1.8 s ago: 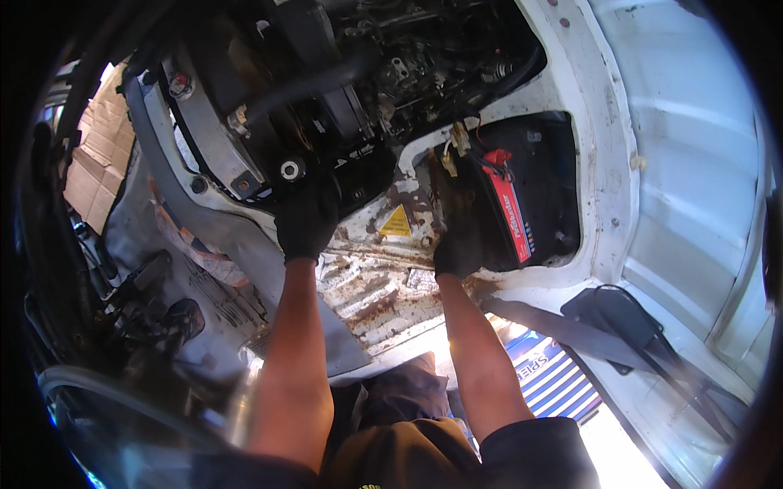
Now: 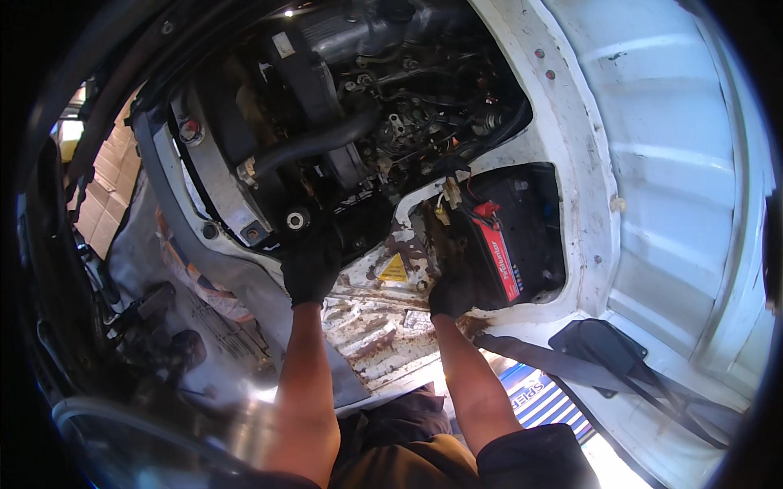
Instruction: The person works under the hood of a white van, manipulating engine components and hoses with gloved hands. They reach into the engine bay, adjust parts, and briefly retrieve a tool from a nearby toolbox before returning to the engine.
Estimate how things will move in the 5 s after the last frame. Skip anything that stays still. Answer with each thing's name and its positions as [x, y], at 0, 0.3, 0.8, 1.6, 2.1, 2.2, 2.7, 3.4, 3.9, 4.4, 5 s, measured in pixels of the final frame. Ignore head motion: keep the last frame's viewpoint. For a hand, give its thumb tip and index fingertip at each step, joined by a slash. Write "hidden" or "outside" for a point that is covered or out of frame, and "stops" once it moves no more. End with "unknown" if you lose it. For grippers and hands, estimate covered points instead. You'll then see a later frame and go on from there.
left hand: [334, 237]/[328, 218] [332, 239]/[326, 222] [333, 241]/[326, 224] [326, 240]/[320, 233] [326, 242]/[321, 225] [320, 244]/[312, 228] [330, 248]/[322, 245] [329, 253]/[322, 242] [327, 253]/[324, 245] [324, 264]/[319, 267] [325, 264]/[320, 264]
right hand: [454, 266]/[462, 263] [446, 269]/[455, 270] [447, 266]/[459, 262] [446, 263]/[453, 259] [479, 251]/[478, 242] [480, 175]/[475, 161] [486, 92]/[492, 72] [476, 94]/[485, 80] [454, 67]/[460, 58] stops

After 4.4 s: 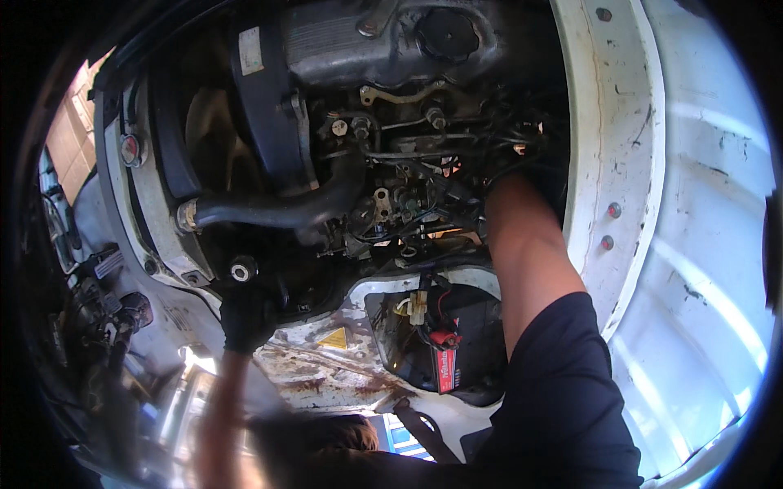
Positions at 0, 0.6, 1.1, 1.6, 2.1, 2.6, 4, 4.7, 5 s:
left hand: [271, 301]/[265, 298] [271, 301]/[267, 297] [275, 297]/[276, 288] [282, 286]/[273, 276] [281, 285]/[277, 270] [274, 288]/[275, 268] stops
right hand: [495, 104]/[504, 95] [494, 105]/[503, 98] [504, 108]/[509, 103] [529, 121]/[523, 109] [392, 323]/[402, 316] [410, 312]/[404, 317] [412, 311]/[409, 314] stops

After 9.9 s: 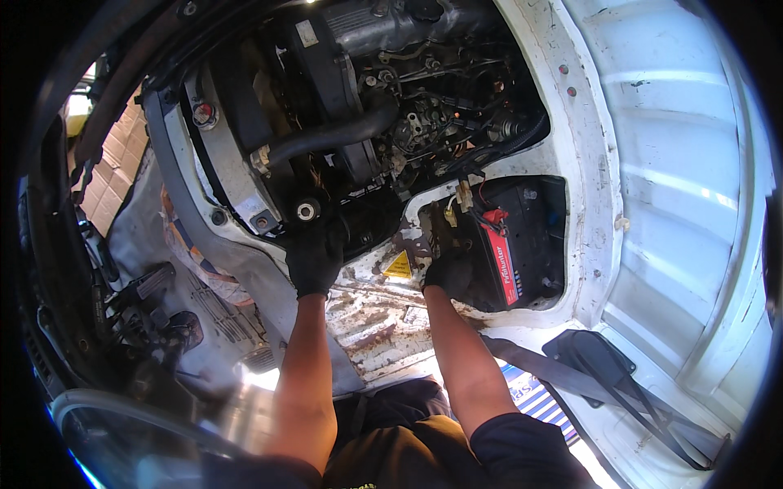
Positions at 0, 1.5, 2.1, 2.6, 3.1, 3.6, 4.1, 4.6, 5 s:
left hand: [337, 232]/[328, 215] [341, 229]/[338, 206] [338, 231]/[327, 224] [314, 235]/[311, 222] [310, 430]/[322, 393] [309, 436]/[322, 403] [326, 336]/[317, 320] [335, 338]/[333, 320] [346, 347]/[360, 333]
right hand: [456, 245]/[455, 254] [453, 247]/[460, 246] [447, 241]/[457, 239] [440, 226]/[449, 222] [415, 256]/[420, 245] [410, 283]/[414, 273] [411, 325]/[415, 315] [419, 335]/[425, 335] [419, 332]/[419, 325]

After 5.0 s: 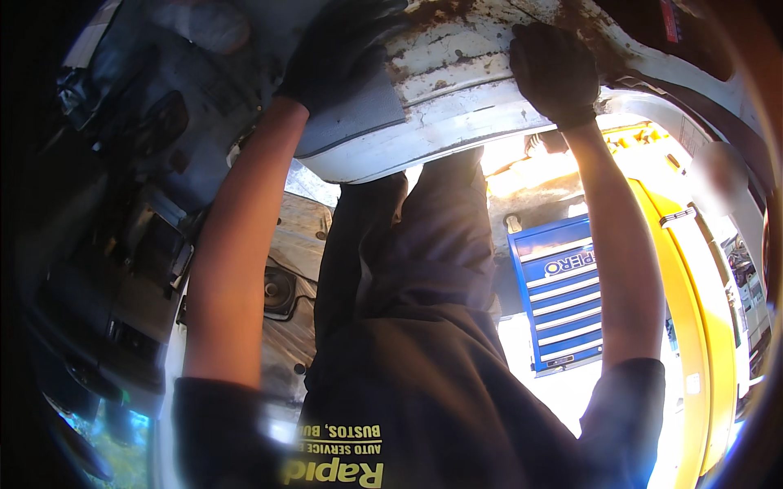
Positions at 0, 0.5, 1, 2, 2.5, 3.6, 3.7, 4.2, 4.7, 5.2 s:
left hand: [376, 49]/[407, 16] [378, 50]/[408, 19] [381, 45]/[407, 20] [383, 42]/[417, 21] [445, 94]/[453, 86] outside/[701, 419] unknown
right hand: [517, 46]/[518, 33] [519, 47]/[523, 37] [516, 45]/[527, 45] [525, 50]/[529, 43] [456, 313]/[454, 296] [488, 285]/[486, 273] [491, 281]/[487, 268] [489, 234]/[480, 231] [517, 215]/[510, 207] [533, 80]/[538, 68]

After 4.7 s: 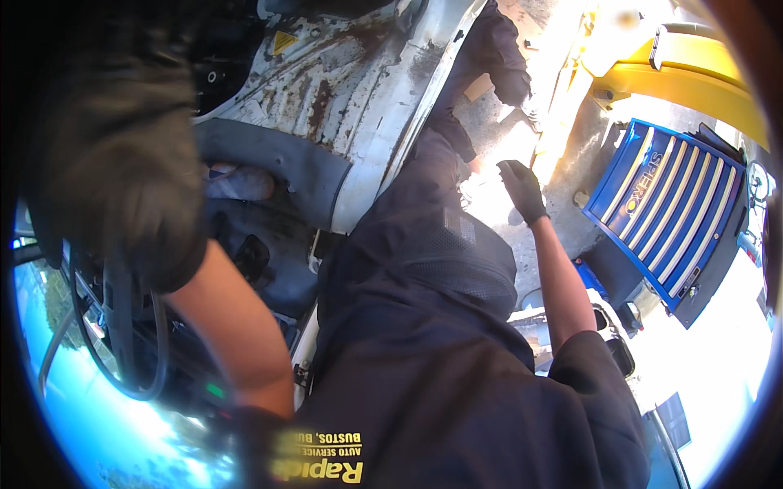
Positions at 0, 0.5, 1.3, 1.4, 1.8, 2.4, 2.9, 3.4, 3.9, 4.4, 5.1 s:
left hand: [131, 114]/[186, 34] [325, 150]/[322, 154] [326, 140]/[321, 149] [326, 139]/[321, 148] [326, 142]/[320, 149] [326, 141]/[321, 151] [335, 141]/[329, 145] [336, 136]/[332, 141] [274, 81]/[266, 74] [273, 60]/[261, 50] [278, 57]/[258, 57]
right hand: [509, 169]/[504, 170] [388, 86]/[385, 78] [382, 90]/[385, 84] [382, 92]/[384, 84] [385, 94]/[383, 85] [385, 94]/[383, 86] [387, 97]/[389, 88] [393, 95]/[395, 88] [305, 49]/[302, 39] [307, 29]/[318, 21] [318, 21]/[327, 19]

